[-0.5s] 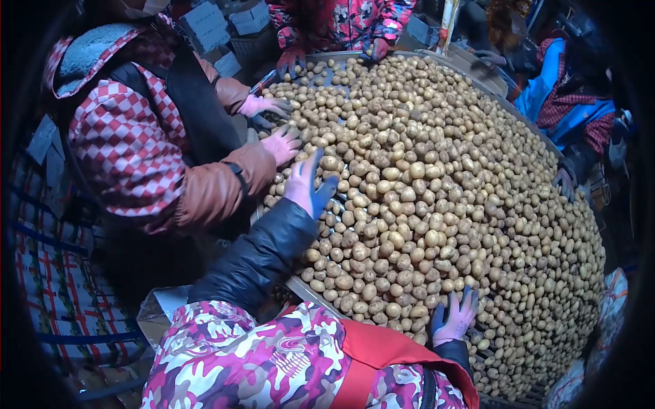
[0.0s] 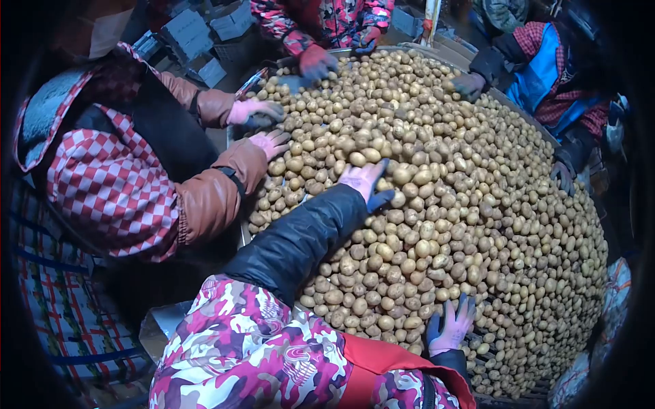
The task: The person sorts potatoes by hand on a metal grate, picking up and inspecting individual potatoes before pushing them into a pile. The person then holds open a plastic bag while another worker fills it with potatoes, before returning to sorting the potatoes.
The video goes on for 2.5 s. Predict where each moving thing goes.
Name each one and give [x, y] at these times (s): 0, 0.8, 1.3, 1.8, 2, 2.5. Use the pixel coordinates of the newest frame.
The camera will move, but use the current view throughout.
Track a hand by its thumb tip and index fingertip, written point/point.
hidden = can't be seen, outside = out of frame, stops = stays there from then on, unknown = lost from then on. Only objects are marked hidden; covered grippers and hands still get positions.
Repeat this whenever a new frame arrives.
heap of small yellow-brown potatoes: [381, 169] [367, 185] [373, 214] [362, 195] [357, 193] [360, 233]
left hand: [392, 196]/[384, 163] [334, 168]/[326, 148] [363, 252]/[372, 222] [332, 156]/[325, 135] [336, 190]/[334, 165] [349, 288]/[358, 258]

